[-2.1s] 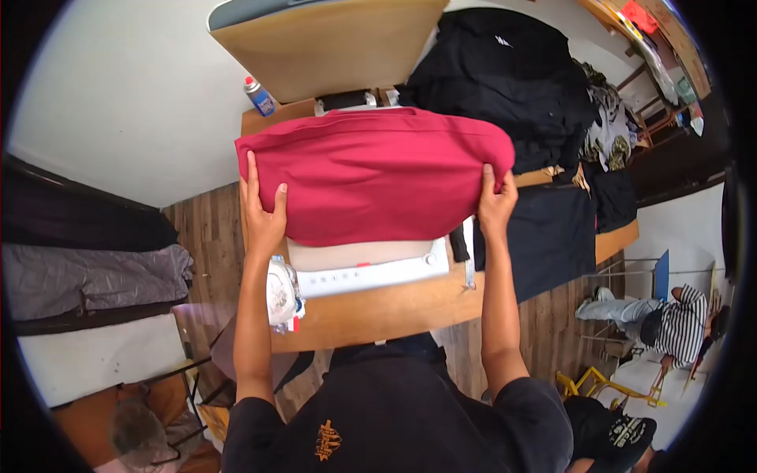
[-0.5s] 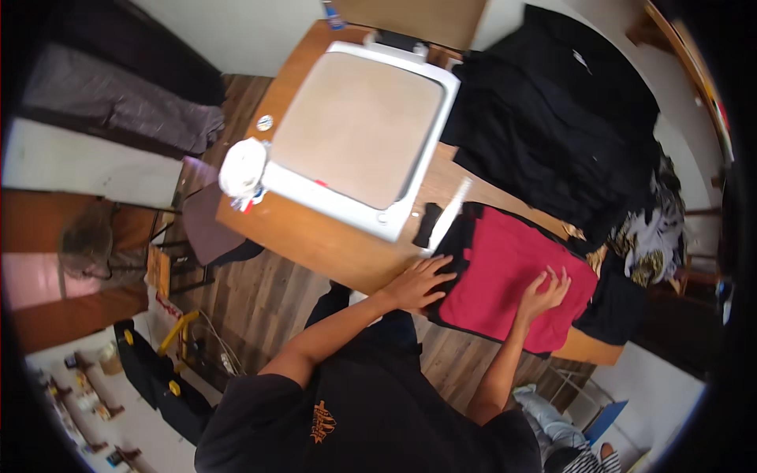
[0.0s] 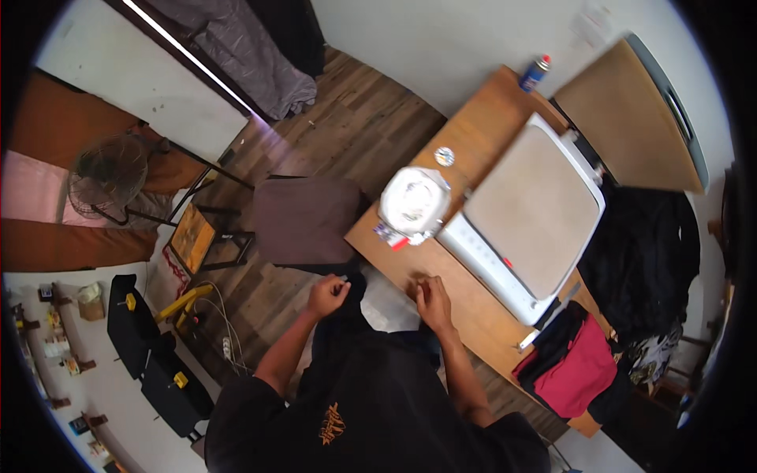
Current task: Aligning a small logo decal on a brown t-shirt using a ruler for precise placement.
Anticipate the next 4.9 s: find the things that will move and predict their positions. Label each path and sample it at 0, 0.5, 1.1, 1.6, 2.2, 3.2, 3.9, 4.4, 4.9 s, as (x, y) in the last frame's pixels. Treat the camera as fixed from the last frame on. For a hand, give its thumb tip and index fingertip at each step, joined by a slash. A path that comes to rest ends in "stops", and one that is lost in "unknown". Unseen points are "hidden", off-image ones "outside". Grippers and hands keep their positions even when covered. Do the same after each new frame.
brown t-shirt: (307, 220) (307, 220) (297, 220) (291, 225) (197, 201) (393, 379) (393, 369) (416, 357) (453, 373)
left hand: (345, 283)/(340, 286) (320, 198)/(317, 186) (296, 218)/(294, 215) (285, 220)/(283, 218) (156, 231)/(144, 229) (391, 460)/(394, 465) (342, 446)/(351, 430) (321, 340)/(320, 338) (433, 375)/(441, 367)
right hand: (420, 287)/(425, 281) (396, 293)/(412, 279) (395, 292)/(412, 278) (396, 286)/(412, 275) (399, 283)/(414, 273) (426, 337)/(423, 331) (466, 349)/(456, 349) (504, 372)/(497, 367) (450, 382)/(447, 378)

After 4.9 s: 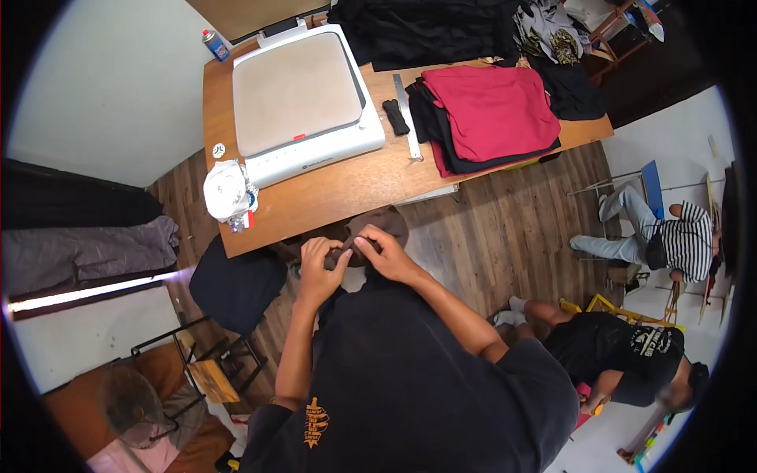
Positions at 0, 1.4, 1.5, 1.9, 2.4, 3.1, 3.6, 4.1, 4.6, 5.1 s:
brown t-shirt: (352, 234) (326, 236) (329, 229) (314, 242) (289, 251) (305, 249) (294, 251) (299, 289) (298, 287) (354, 236)
left hand: (341, 255)/(334, 243) (227, 252)/(231, 251) (233, 251)/(234, 249) (222, 267)/(220, 264) (200, 282)/(199, 277) (219, 283)/(221, 284) (241, 218)/(234, 212) (331, 221)/(326, 194) (286, 267)/(287, 245) (301, 280)/(297, 270)
right hand: (351, 242)/(353, 243) (411, 196)/(414, 191) (413, 182)/(416, 183) (408, 195)/(417, 182) (385, 195)/(380, 188) (402, 197)/(414, 196) (319, 258)/(312, 253) (330, 228)/(308, 204) (383, 202)/(398, 197) (405, 183)/(419, 176)

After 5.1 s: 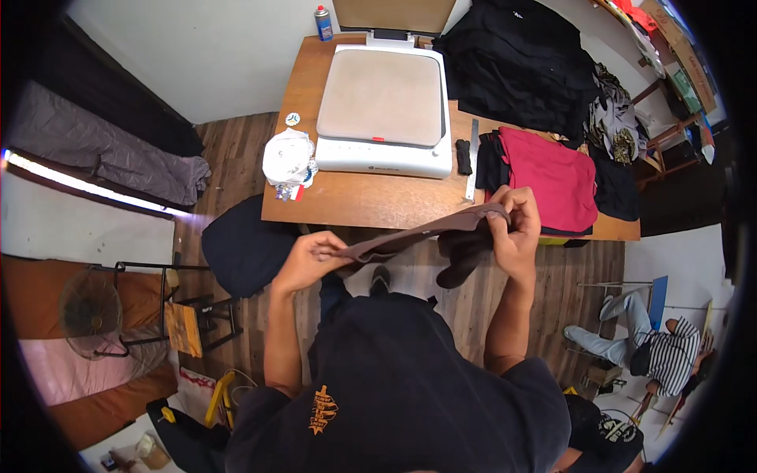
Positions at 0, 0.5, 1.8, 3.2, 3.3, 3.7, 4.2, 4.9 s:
brown t-shirt: (420, 239) (373, 233) (380, 245) (366, 229) (366, 230) (364, 226) (368, 220) (394, 214)
left hand: (343, 263)/(344, 252) (286, 191)/(291, 189) (376, 243)/(387, 241) (360, 219)/(374, 221) (360, 222)/(375, 224) (358, 217)/(368, 219) (358, 219)/(366, 218) (286, 185)/(289, 188)
right hand: (486, 209)/(499, 207) (467, 231)/(471, 223) (359, 164)/(361, 164) (383, 143)/(383, 123) (383, 143)/(383, 122) (374, 155)/(377, 149) (364, 205)/(364, 198) (495, 198)/(496, 190)

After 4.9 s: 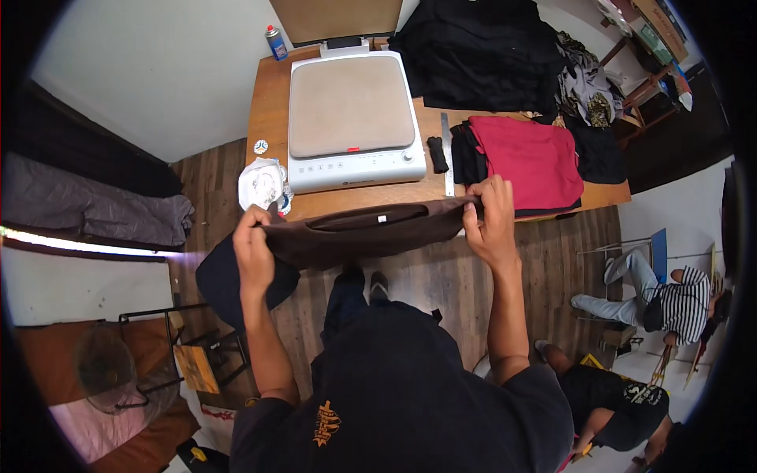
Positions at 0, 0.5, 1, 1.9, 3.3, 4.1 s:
brown t-shirt: (369, 236) (366, 232) (373, 230) (377, 237) (381, 252) (378, 292)
left hand: (258, 227)/(262, 228) (222, 209)/(228, 202) (219, 201)/(215, 205) (225, 204)/(225, 208) (200, 209)/(189, 209) (164, 249)/(145, 277)
right hand: (471, 199)/(471, 191) (491, 174)/(487, 177) (532, 159)/(532, 152) (551, 147)/(544, 151) (607, 122)/(597, 129) (589, 179)/(580, 181)

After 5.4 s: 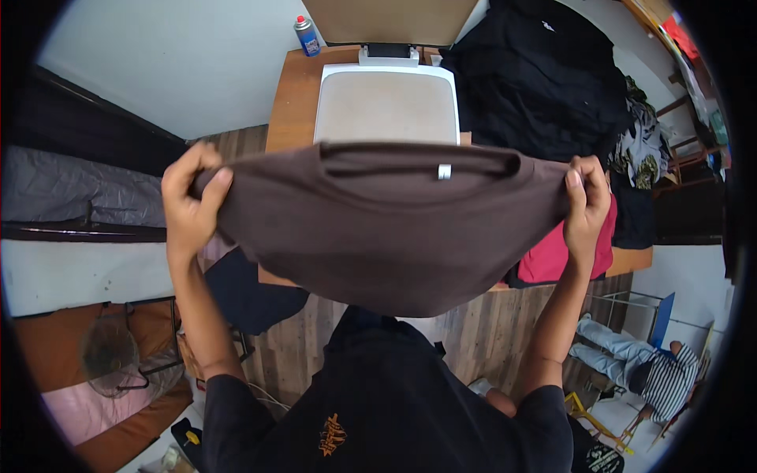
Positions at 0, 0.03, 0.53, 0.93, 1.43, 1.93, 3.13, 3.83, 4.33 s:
brown t-shirt: (384, 234) (386, 215) (383, 151) (387, 153) (386, 149) stops
left hand: (223, 185)/(206, 189) (230, 154)/(215, 161) (325, 71)/(321, 73) (327, 81)/(327, 80) (324, 77)/(324, 77) (329, 74)/(327, 76) (336, 84)/(327, 70) stops
right hand: (572, 182)/(574, 191) (565, 157)/(567, 167) (466, 83)/(467, 88) (447, 90)/(447, 90) (448, 79)/(450, 79) (447, 76)/(450, 80) (433, 84)/(438, 74) (412, 90)/(417, 78) (422, 112)/(425, 97)

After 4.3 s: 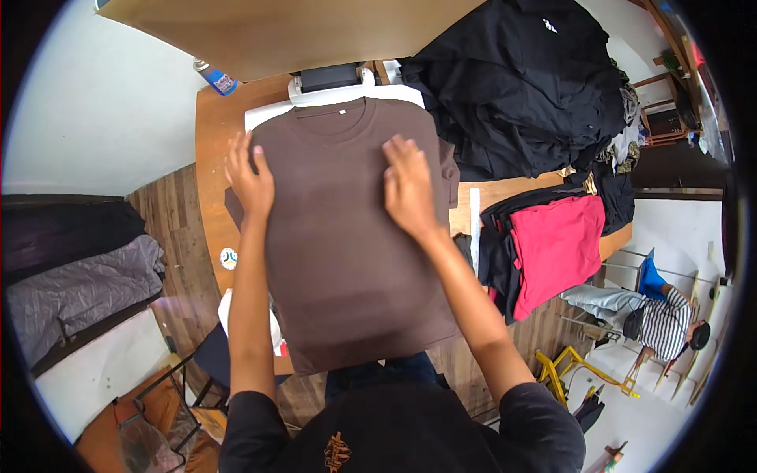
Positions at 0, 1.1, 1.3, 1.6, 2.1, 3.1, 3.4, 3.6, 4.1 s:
brown t-shirt: (350, 228) (353, 243) (353, 245) (355, 247) (355, 248) (355, 231) stops
left hand: (261, 150)/(251, 131) (295, 275)/(276, 252) (285, 273)/(260, 253) (288, 275)/(259, 256) (286, 260)/(262, 242) (257, 153)/(247, 156) (278, 143)/(258, 124) (253, 138)/(240, 125) (296, 286)/(271, 264)
right hand: (390, 168)/(391, 143) (418, 261)/(426, 235) (441, 249)/(451, 231) (441, 268)/(448, 247) (432, 272)/(438, 248) (429, 250)/(441, 225) stops

